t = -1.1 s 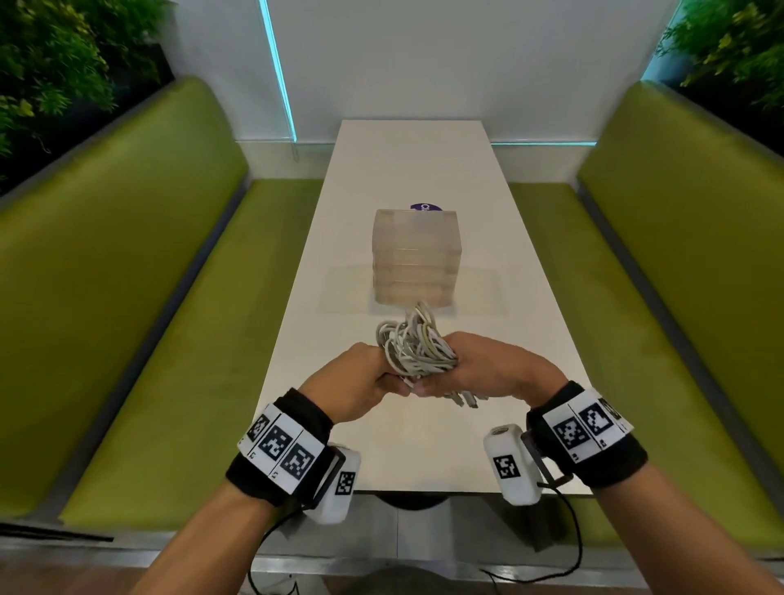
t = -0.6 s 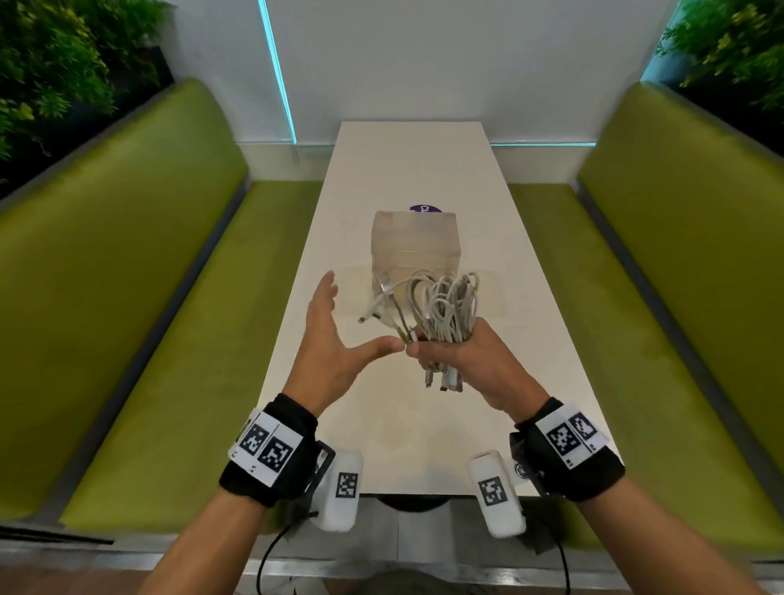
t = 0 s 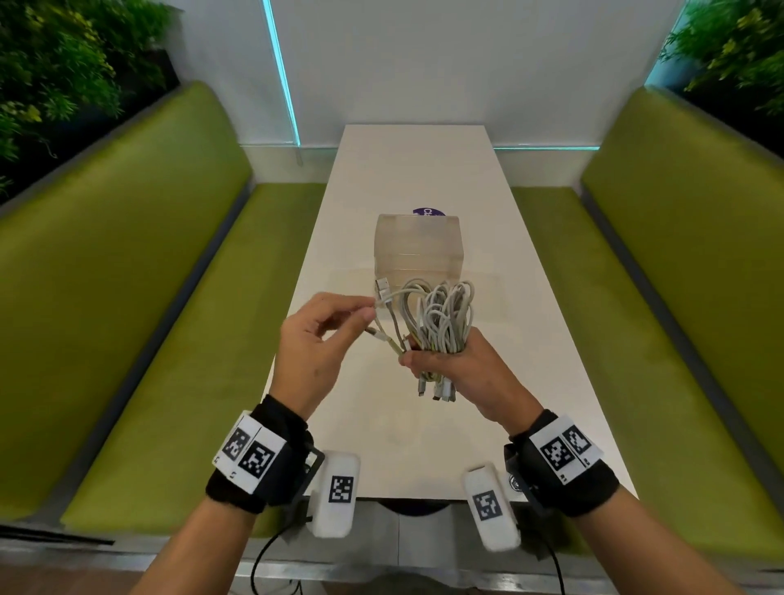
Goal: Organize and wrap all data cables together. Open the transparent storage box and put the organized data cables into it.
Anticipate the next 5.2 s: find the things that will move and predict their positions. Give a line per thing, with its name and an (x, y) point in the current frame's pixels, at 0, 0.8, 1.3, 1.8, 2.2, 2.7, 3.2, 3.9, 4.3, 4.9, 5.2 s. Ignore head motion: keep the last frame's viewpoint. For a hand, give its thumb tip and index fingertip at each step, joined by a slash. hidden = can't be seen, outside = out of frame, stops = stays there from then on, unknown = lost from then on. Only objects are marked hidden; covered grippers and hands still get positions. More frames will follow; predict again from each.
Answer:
bundle of white data cables: (436, 331) (436, 329) (395, 366) (383, 363) (330, 325) (342, 329) (354, 372) (356, 369) (359, 372) (412, 389) (428, 389)
transparent storage box with drawers: (419, 259) (419, 259) (419, 259) (419, 259) (419, 259) (408, 282) (422, 324) (424, 331) stops
left hand: (371, 310)/(371, 298) (414, 338)/(399, 321) (423, 348)/(417, 306) (411, 340)/(391, 311) (352, 301)/(334, 290) (364, 317)/(359, 299) (378, 379)/(394, 330) (379, 375)/(395, 333) (382, 375)/(397, 333) (408, 344)/(412, 324) (398, 322)/(395, 299)
right hand: (403, 358)/(412, 355) (402, 355)/(395, 329) (375, 401)/(366, 396) (373, 379)/(362, 390) (388, 284)/(393, 255) (403, 306)/(418, 294) (455, 358)/(444, 348) (435, 446)/(432, 449) (429, 470)/(419, 459) (386, 421)/(380, 384) (411, 416)/(414, 400)

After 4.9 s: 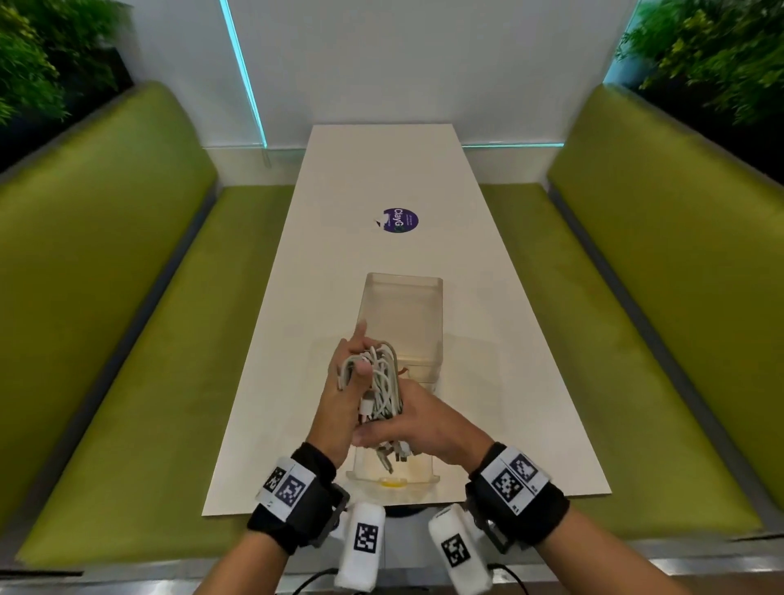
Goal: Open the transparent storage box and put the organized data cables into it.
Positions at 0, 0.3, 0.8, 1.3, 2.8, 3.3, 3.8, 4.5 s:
bundle of white data cables: (380, 397) (399, 395) (389, 403) (390, 406) (386, 406) (382, 403) (388, 401) hidden
left hand: (372, 354)/(379, 330) (363, 330)/(361, 305) (388, 351)/(394, 325) stops
right hand: (355, 432)/(348, 395) (383, 424)/(385, 407) (423, 428)/(423, 423) (376, 423)/(419, 383) (410, 451)/(393, 418) (402, 433)/(389, 413) (418, 444)/(403, 423) (401, 407)/(388, 396)

